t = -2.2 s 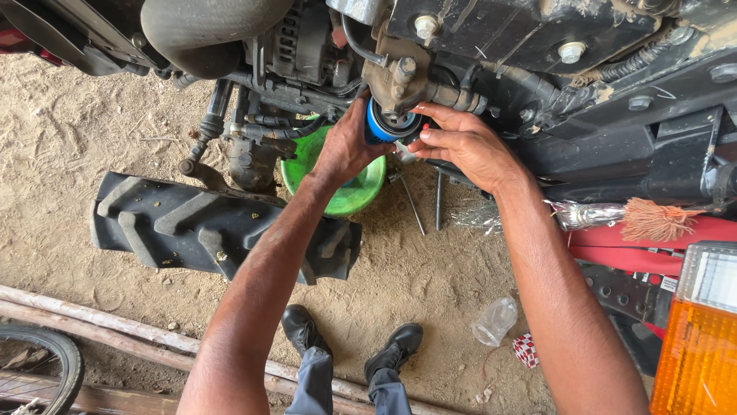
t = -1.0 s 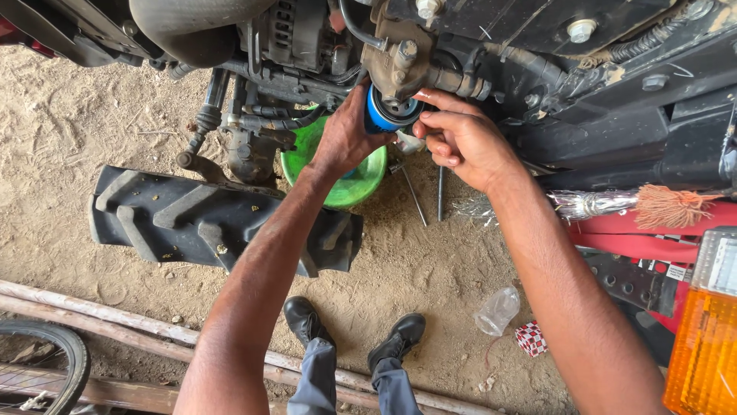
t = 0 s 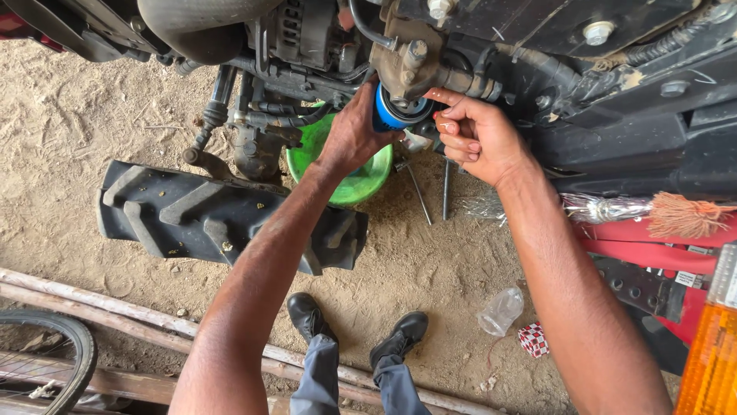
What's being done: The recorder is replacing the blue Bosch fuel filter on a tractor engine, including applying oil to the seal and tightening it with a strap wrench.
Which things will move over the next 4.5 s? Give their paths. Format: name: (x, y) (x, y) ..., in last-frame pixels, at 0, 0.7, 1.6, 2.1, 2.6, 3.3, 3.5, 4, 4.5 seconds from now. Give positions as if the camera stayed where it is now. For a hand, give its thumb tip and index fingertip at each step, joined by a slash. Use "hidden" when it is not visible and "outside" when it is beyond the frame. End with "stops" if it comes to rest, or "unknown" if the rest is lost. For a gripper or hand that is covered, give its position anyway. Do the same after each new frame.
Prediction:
blue Bosch fuel filter: (402, 110) (395, 108) (377, 111) stops
small red cap: hidden (431, 110) hidden hidden hidden (417, 124) stops
left hand: (406, 142)/(377, 72) (394, 136)/(373, 72) (385, 147)/(360, 89) (382, 147)/(361, 89) (384, 147)/(363, 95) (387, 148)/(365, 91) (387, 146)/(365, 90) (389, 142)/(362, 99) (390, 140)/(359, 100)
right hand: (449, 113)/(426, 95) (445, 111)/(421, 97) (427, 110)/(399, 96) (424, 117)/(396, 99) (424, 123)/(397, 103) (427, 119)/(400, 95) stops

